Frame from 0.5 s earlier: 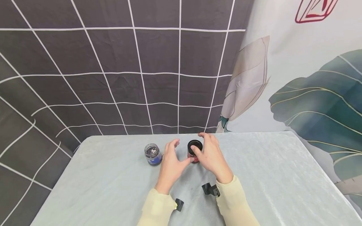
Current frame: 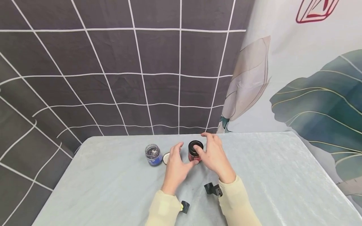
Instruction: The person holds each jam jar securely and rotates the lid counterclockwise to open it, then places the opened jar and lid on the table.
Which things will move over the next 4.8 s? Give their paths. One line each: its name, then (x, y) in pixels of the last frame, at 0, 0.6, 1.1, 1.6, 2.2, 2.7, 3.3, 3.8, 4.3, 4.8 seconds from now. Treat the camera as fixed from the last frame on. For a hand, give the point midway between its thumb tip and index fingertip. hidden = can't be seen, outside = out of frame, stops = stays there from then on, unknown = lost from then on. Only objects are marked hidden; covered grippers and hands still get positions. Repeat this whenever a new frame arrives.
right hand: (201, 141) (199, 142) (197, 145) (196, 146) (196, 146) (196, 146) stops

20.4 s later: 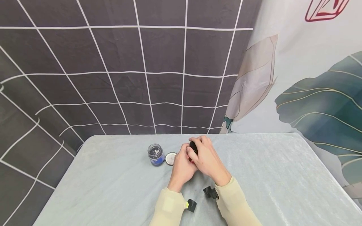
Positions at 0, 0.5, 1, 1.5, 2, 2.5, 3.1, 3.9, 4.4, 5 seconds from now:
black jar lid: (194, 146) (194, 146) (195, 146) (195, 146) (195, 146) (195, 145) (194, 145) (196, 143) (197, 142) (199, 141)
right hand: (191, 144) (192, 143) (192, 143) (192, 143) (192, 143) (192, 143) (192, 142) (194, 140) (195, 139) (197, 138)

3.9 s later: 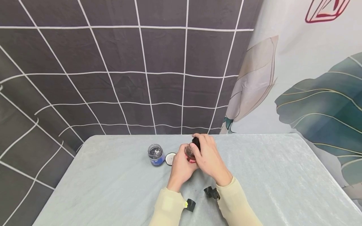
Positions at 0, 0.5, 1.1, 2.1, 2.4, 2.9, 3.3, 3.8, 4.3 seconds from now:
black jar lid: (196, 143) (197, 142) (200, 141) (203, 139) (203, 139) (204, 138) stops
right hand: (194, 140) (195, 139) (198, 138) (200, 136) (201, 136) (202, 136) (203, 136) stops

